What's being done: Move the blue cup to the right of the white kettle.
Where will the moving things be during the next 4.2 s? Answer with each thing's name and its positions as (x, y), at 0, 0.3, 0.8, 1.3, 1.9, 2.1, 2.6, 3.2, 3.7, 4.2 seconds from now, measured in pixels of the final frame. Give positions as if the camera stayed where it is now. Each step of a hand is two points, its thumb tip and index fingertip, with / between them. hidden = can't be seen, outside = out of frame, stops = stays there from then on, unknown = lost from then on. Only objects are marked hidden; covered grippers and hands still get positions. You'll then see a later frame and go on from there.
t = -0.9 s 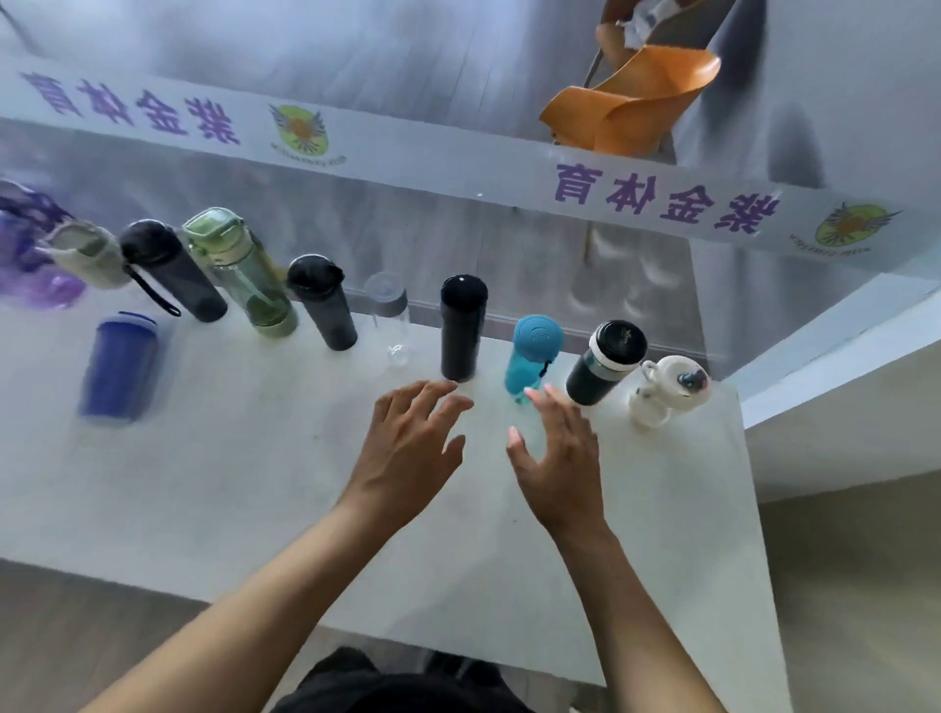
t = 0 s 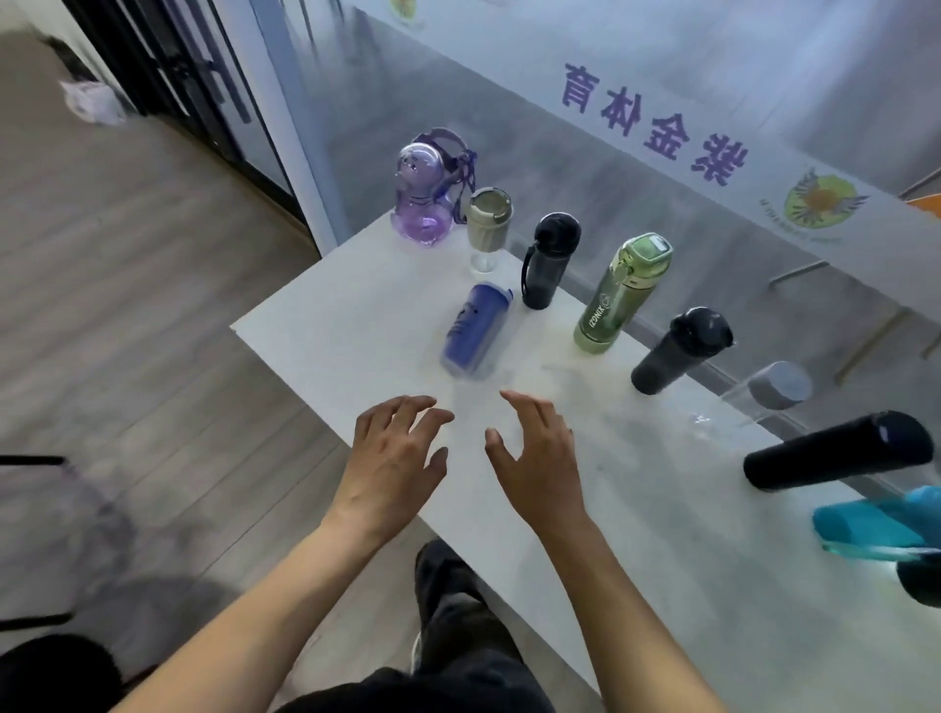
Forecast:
blue cup with translucent lid: (475, 329) (475, 329) (467, 326) (473, 350) (502, 393) (561, 437) (811, 629) outside outside outside
left hand: (437, 454)/(444, 418) (419, 368)/(425, 340) (426, 359)/(430, 332) (429, 358)/(421, 327) (492, 385)/(492, 352) (542, 444)/(544, 400) (724, 593)/(744, 555) outside outside outside
right hand: (494, 433)/(504, 396) (481, 340)/(502, 315) (457, 306)/(505, 282) (457, 352)/(484, 317) (494, 404)/(528, 351) (549, 456)/(598, 404) (780, 636)/(876, 604) outside outside outside

